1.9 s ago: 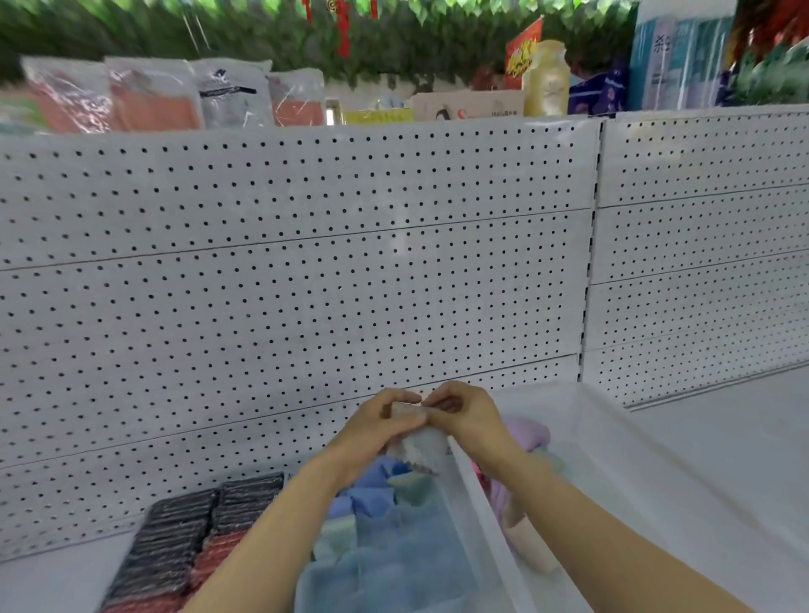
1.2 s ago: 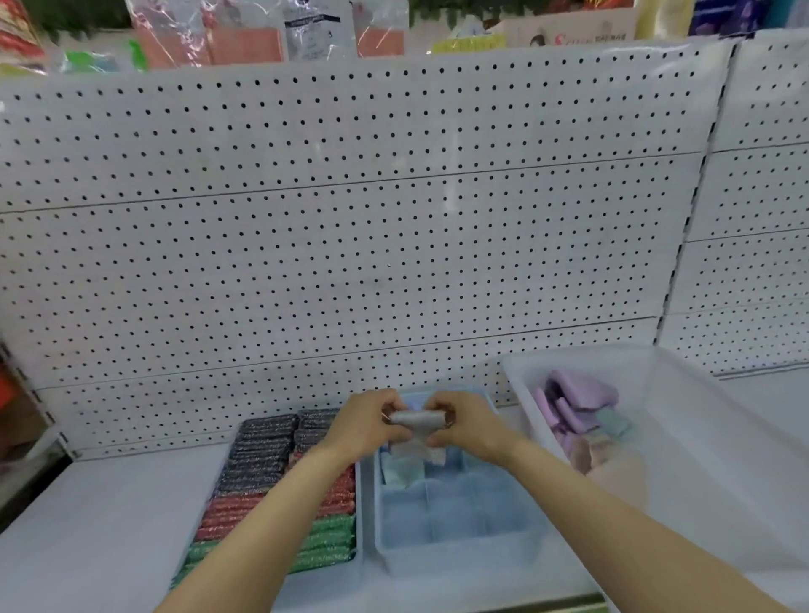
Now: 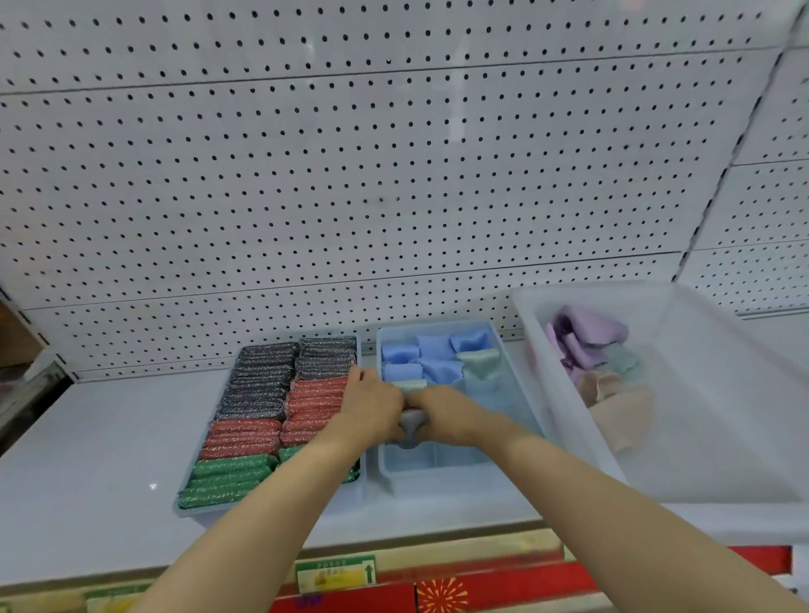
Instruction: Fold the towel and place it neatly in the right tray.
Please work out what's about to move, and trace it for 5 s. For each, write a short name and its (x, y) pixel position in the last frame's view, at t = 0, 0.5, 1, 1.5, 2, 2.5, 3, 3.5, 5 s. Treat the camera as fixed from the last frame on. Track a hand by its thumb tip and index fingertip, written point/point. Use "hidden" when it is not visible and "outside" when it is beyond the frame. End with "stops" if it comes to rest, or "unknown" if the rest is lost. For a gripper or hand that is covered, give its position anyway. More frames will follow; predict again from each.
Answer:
pale green towel: (619, 359) (619, 359) (619, 359) (639, 333) (663, 302) (553, 286) (485, 296) (467, 325) (439, 391)
left hand: (403, 426)/(391, 414) (497, 352)/(484, 333) (638, 328)/(624, 323) (620, 359)/(610, 359) (650, 292)/(648, 297) (552, 262)/(542, 255) (476, 313)/(497, 275) (441, 315)/(473, 301) (432, 379)/(429, 371)
right hand: (411, 431)/(406, 426) (536, 351)/(537, 328) (669, 321)/(675, 301) (705, 337)/(705, 313) (688, 313)/(694, 292) (566, 307)/(568, 302) (503, 280)/(488, 289) (481, 311)/(470, 307) (449, 387)/(446, 377)

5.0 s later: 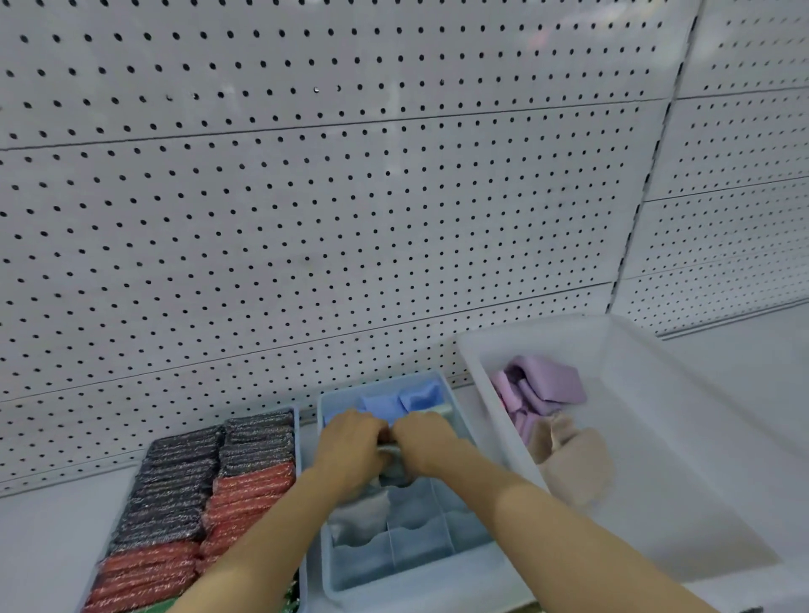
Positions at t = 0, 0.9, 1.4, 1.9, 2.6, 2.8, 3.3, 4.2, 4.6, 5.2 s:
beige towel: (573, 460) (573, 460) (584, 481) (595, 395) (473, 371) (457, 408) (426, 398) (436, 391) (432, 418) (413, 432)
left hand: (385, 449)/(381, 438) (463, 402)/(462, 390) (598, 492)/(581, 467) (615, 383)/(595, 377) (470, 279)/(453, 310) (451, 296)/(453, 337) (422, 370)/(410, 332) (423, 378)/(379, 321) (388, 396)/(418, 391) (396, 442)/(385, 428)
right hand: (404, 454)/(400, 442) (506, 392)/(513, 376) (630, 392)/(632, 362) (653, 343)/(634, 337) (486, 370)/(472, 364) (471, 349)/(453, 354) (429, 352)/(419, 344) (428, 371)/(424, 363) (443, 370)/(420, 375) (422, 442)/(407, 417)

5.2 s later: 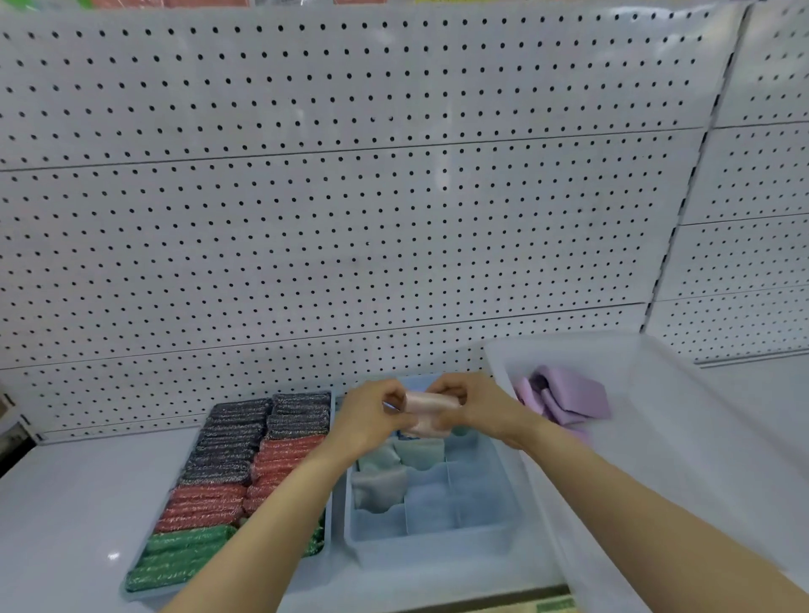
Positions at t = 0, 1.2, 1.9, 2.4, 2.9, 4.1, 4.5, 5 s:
beige towel: (429, 412) (447, 447) hidden hidden (463, 445) stops
lavender towel: (574, 392) (574, 392) (574, 392) (597, 371) (543, 338) (451, 331) (459, 329) (450, 353)
left hand: (415, 424)/(406, 411) (427, 459)/(432, 447) (540, 365)/(554, 360) (589, 362)/(575, 360) (555, 312)/(536, 315) (453, 299)/(441, 261) (446, 300)/(417, 270) (412, 344)/(424, 336)
right hand: (437, 425)/(426, 403) (454, 444)/(452, 438) (600, 382)/(600, 363) (630, 368)/(630, 345) (563, 339)/(575, 300) (464, 283)/(446, 298) (449, 326)/(451, 306) (473, 340)/(449, 318)

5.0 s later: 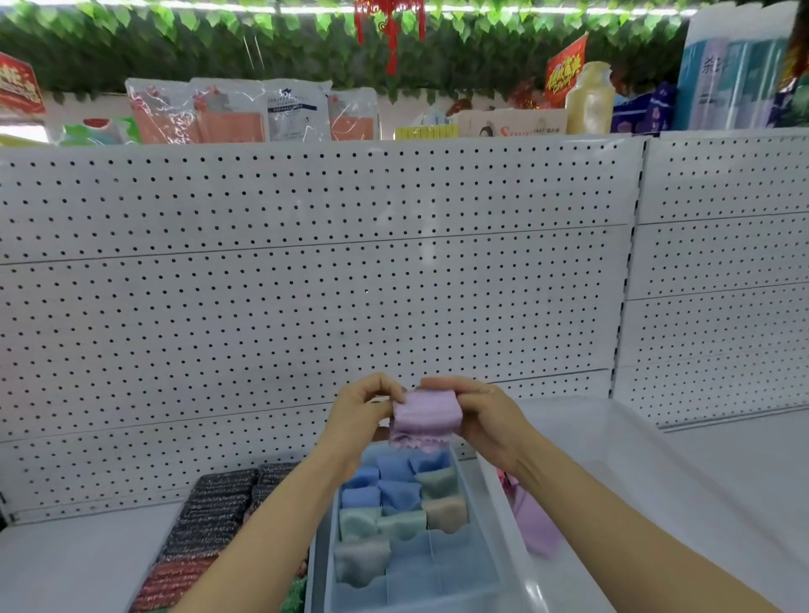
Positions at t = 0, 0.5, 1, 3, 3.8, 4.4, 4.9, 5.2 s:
lavender towel: (425, 417) (422, 460) (415, 541) (411, 555) stops
pinkish lilac towel: (535, 522) (535, 522) (535, 522) (546, 500) (490, 426) (444, 426) (431, 441) (439, 472)
left hand: (392, 410)/(401, 402) (417, 474)/(396, 459) (360, 555)/(376, 539) (558, 512)/(548, 507) (479, 390)/(474, 394) (435, 418)/(420, 377) (428, 433)/(426, 415) (441, 466)/(431, 448)
right hand: (446, 405)/(424, 386) (428, 468)/(425, 450) (426, 516)/(418, 524) (586, 452)/(584, 436) (482, 408)/(478, 396) (446, 413)/(453, 386) (438, 454)/(433, 431) (436, 471)/(443, 448)

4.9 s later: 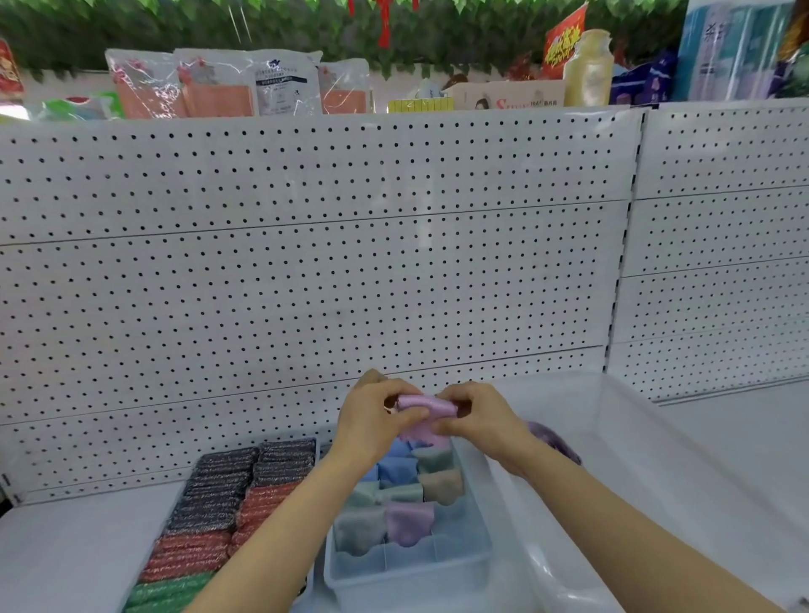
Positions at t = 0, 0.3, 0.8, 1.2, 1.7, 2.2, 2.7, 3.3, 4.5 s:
pinkish lilac towel: (427, 415) (436, 444) (444, 488) (444, 519) (445, 522) (454, 515) stops
mauve towel: (552, 441) (552, 441) (552, 441) (552, 441) (552, 441) (552, 441) (537, 442) (554, 378) (391, 449)
left hand: (425, 408)/(423, 390) (437, 440)/(428, 422) (433, 514)/(433, 487) (416, 521)/(419, 508) (420, 518)/(418, 502) (532, 434)/(532, 419) (581, 460)/(581, 459) (557, 345)/(556, 345) (385, 449)/(377, 437)
right hand: (435, 428)/(429, 406) (433, 444)/(439, 422) (461, 483)/(455, 478) (462, 518)/(452, 512) (457, 519)/(450, 509) (568, 433)/(566, 414) (646, 424)/(641, 401) (550, 380)/(554, 377) (401, 459)/(399, 436)

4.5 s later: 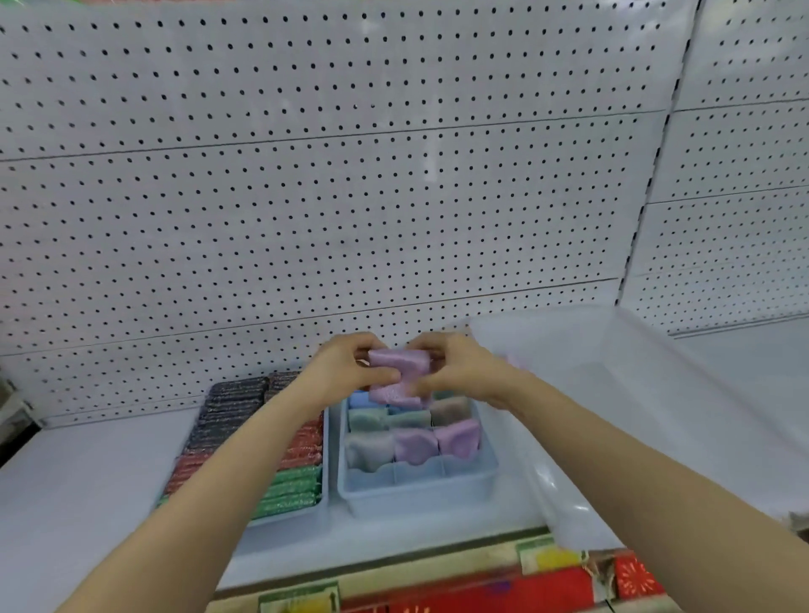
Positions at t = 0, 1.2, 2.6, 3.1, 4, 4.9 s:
mauve towel: (399, 375) (374, 483) hidden hidden (380, 479) (380, 479)
light pink-purple towel: (512, 361) (512, 361) (522, 384) (544, 335) (453, 345) (412, 474)
left hand: (393, 376)/(385, 365) (388, 472)/(350, 484) (513, 372)/(512, 376) (525, 314)/(523, 315) (449, 353)/(450, 323) (392, 487)/(390, 466)
right hand: (410, 385)/(408, 364) (371, 484)/(385, 490) (589, 328)/(593, 316) (566, 332)/(569, 309) (457, 346)/(468, 299) (423, 468)/(419, 465)

